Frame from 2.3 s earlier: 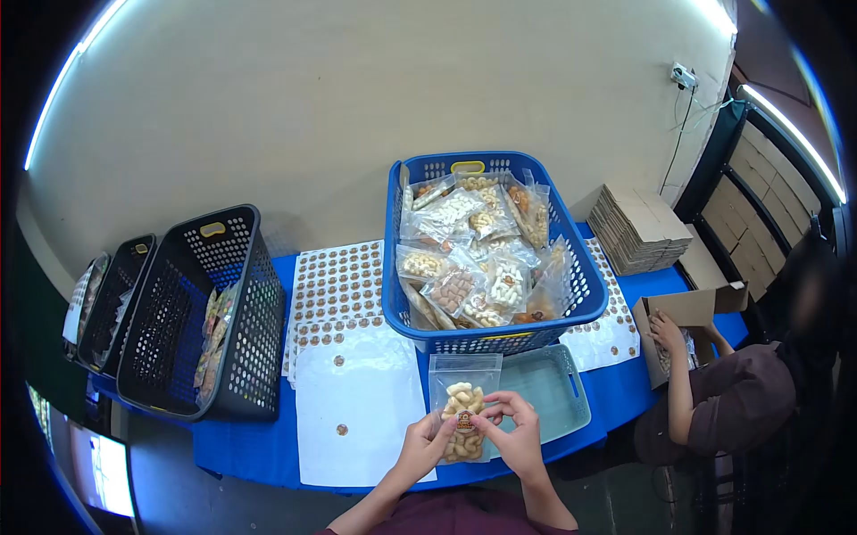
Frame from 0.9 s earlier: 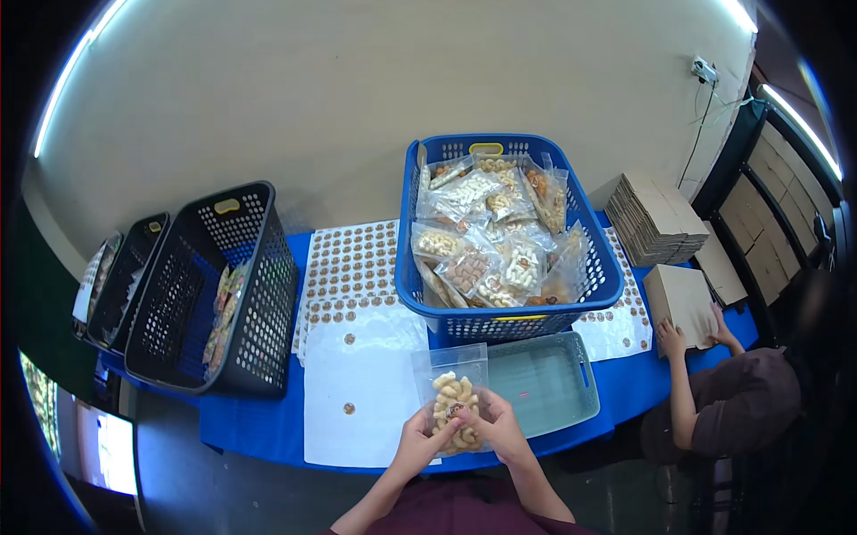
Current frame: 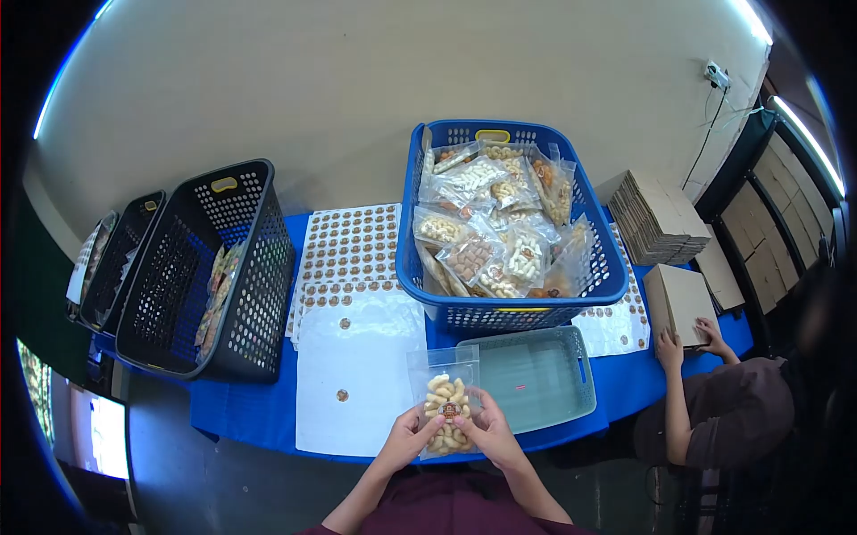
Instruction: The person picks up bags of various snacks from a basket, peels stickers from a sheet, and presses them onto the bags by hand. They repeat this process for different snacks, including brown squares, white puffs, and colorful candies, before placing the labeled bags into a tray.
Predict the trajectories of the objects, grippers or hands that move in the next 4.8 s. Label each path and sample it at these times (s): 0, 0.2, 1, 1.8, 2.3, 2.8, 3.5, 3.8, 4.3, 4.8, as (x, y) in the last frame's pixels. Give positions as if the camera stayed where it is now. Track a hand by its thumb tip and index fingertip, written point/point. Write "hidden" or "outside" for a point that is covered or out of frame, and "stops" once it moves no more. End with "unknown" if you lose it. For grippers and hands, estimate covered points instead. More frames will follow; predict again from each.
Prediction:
clear bag of white puffs: (446, 404) (454, 400) (391, 384) (345, 375) (333, 384) (317, 403) (307, 402) (309, 385) (347, 373) (371, 354)
left hand: (442, 416)/(446, 405) (447, 417)/(449, 410) (366, 386)/(377, 385) (310, 373)/(323, 370) (285, 373)/(293, 367) (275, 388)/(277, 389) (268, 372)/(269, 378) (259, 364)/(257, 355) (301, 375)/(312, 368) (350, 342)/(347, 337)
right hand: (457, 416)/(461, 390) (458, 409)/(465, 385) (380, 379)/(382, 364) (317, 383)/(324, 367) (306, 391)/(313, 376) (281, 389)/(288, 388) (296, 411)/(303, 412) (305, 397)/(311, 403) (306, 386)/(318, 361) (365, 373)/(378, 374)

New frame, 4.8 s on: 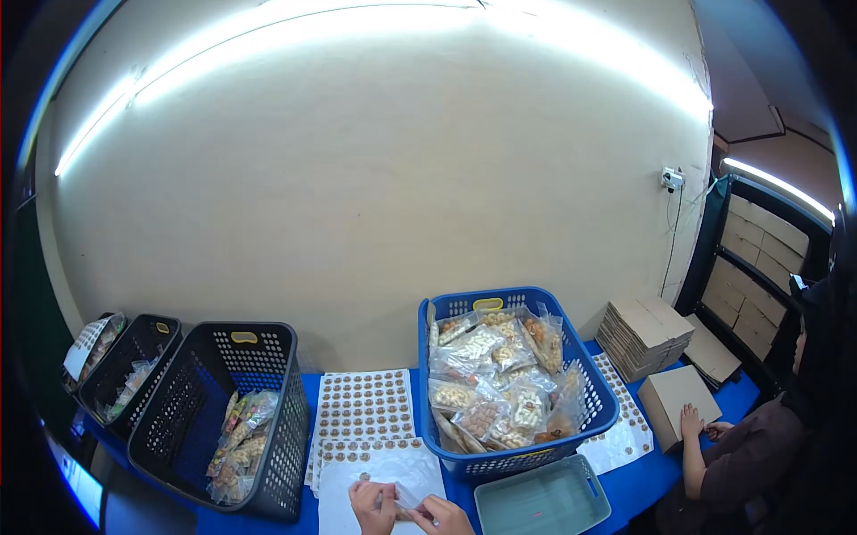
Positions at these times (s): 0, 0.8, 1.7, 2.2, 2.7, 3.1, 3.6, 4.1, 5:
clear bag of white puffs: (404, 502) (452, 528) (476, 514) (459, 476) (462, 424) stops
left hand: (394, 493)/(390, 489) (449, 490)/(444, 509) (473, 517)/(476, 510) (483, 521)/(482, 520) (492, 484)/(467, 460) (415, 533)/(406, 510) (196, 467)/(202, 461) (177, 420)/(183, 416) (265, 490)/(260, 479)
right hand: (413, 515)/(424, 515) (496, 529)/outside (522, 528)/(512, 526) (533, 530)/(525, 529) outside outside outside outside outside

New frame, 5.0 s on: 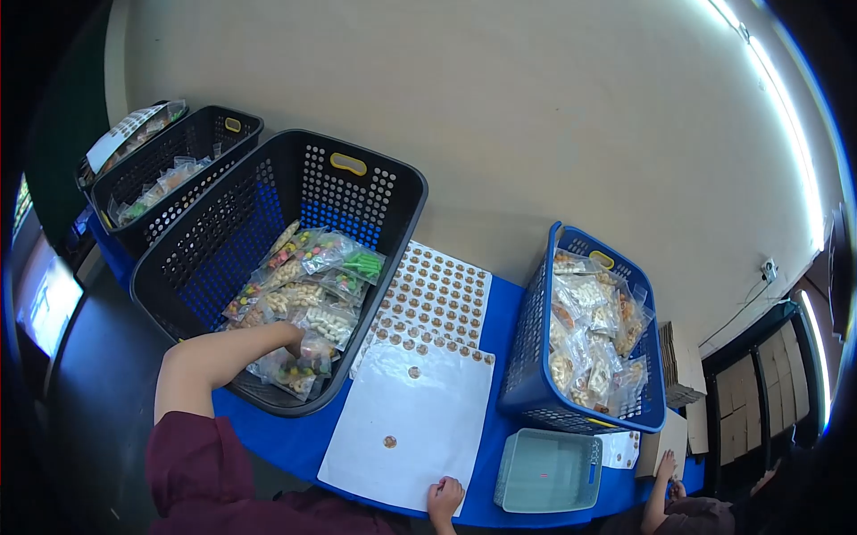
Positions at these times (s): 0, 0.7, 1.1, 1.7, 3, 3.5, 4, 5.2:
clear bag of colorful candies: (308, 364) (385, 228) (445, 409) (430, 402) (417, 408) (253, 303) (247, 307) (270, 306)
round brown sticker: hidden hidden hidden hidden hidden (448, 342) (448, 342) (422, 356)
left hand: (298, 356)/(294, 340) (366, 228)/(368, 230) (422, 402)/(443, 401) (437, 423)/(444, 414) (427, 431)/(431, 420) (265, 312)/(260, 300) (259, 315)/(253, 297) (259, 308)/(272, 304)
right hand: (440, 485)/(442, 484) (442, 486)/(445, 486) (440, 486)/(444, 485) (442, 461)/(436, 462) (428, 466)/(426, 466) (397, 419)/(394, 419) (422, 362)/(431, 354) (429, 357)/(430, 355)

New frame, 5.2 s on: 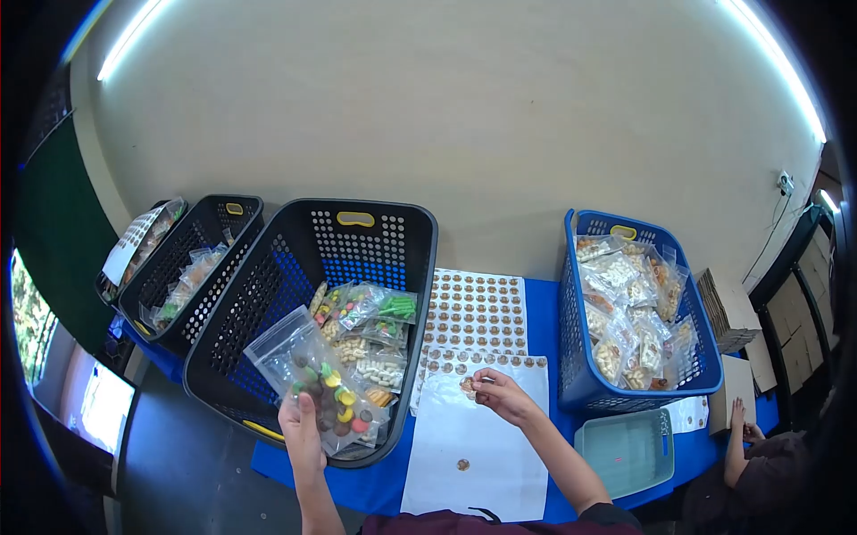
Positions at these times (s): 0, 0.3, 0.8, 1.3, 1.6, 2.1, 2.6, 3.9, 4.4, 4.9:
clear bag of colorful candies: (316, 381) (422, 407) (489, 440) (484, 442) (484, 443) (486, 444) (487, 449) (481, 443) stops
round brown sticker: (469, 385) (497, 438) (496, 453) (490, 452) (488, 457) (490, 461) (492, 461) (486, 454) stops
left hand: (306, 389)/(317, 381) (402, 413)/(419, 406) (471, 443)/(486, 438) (482, 459)/(486, 441) (475, 453)/(484, 447) (472, 448)/(485, 446) (481, 462)/(485, 450) (468, 450)/(477, 443) (482, 461)/(484, 448) (477, 458)/(481, 446)
right hand: (475, 385)/(476, 382) (508, 429)/(504, 422) (510, 451)/(517, 429) (502, 451)/(516, 432) (501, 458)/(519, 440) (507, 462)/(530, 440) (506, 463)/(529, 439) (501, 455)/(523, 426) (499, 453)/(520, 424) (495, 454)/(526, 417)

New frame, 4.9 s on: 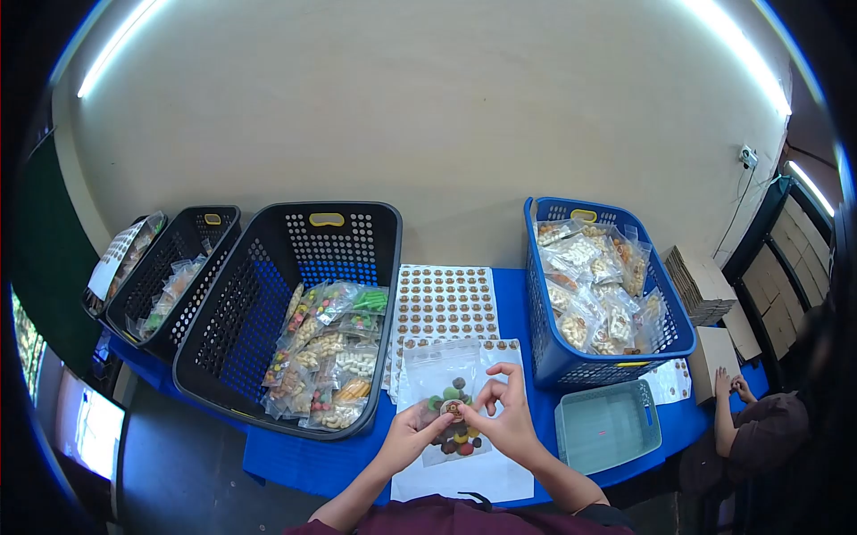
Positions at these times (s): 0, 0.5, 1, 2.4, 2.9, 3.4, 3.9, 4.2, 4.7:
clear bag of colorful candies: (449, 404) (451, 402) (456, 414) (553, 404) (580, 404) (612, 401) (603, 407) (594, 415) (596, 427)
round brown sticker: (453, 411) (453, 406) (459, 418) (566, 404) (594, 405) (627, 401) (619, 410) (609, 420) hidden
left hand: (449, 418)/(452, 409) (448, 421)/(452, 404) (464, 426)/(465, 414) (546, 410)/(545, 409) (572, 403)/(568, 406) (609, 406)/(603, 403) (595, 386)/(594, 390) (589, 390)/(585, 397) (607, 411)/(604, 412)
right hand: (464, 410)/(489, 374) (466, 400)/(482, 371) (467, 409)/(468, 403) (561, 413)/(555, 414) (587, 414)/(580, 412) (621, 400)/(610, 402) (603, 420)/(601, 408) (631, 403)/(634, 389) (617, 417)/(622, 419)

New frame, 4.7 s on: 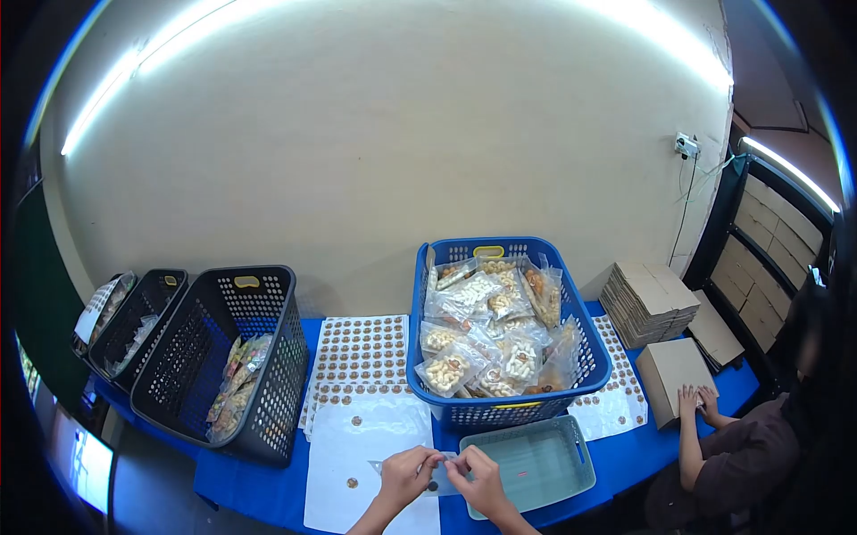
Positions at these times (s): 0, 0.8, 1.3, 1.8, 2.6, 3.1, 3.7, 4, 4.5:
clear bag of colorful candies: (426, 472) (430, 492) (456, 490) (346, 441) (476, 431) (508, 441) (521, 363) stops
round brown sticker: hidden hidden hidden hidden (487, 440) (516, 446) (526, 393) (530, 366) hidden
left hand: (437, 457)/(437, 458) (441, 464)/(448, 465) (462, 478)/(460, 478) (303, 419)/(316, 425) (417, 452)/(456, 442) (487, 478)/(489, 483) (477, 375)/(468, 378) (406, 397)/(406, 393) (204, 415)/(206, 412)
right hand: (450, 465)/(459, 468) (450, 499)/(441, 487) (468, 488)/(475, 486) (481, 492)/(483, 496) (501, 472)/(493, 470) (522, 481)/(511, 481) (524, 507)/(527, 506) (509, 503)/(518, 494) (420, 494)/(428, 472)

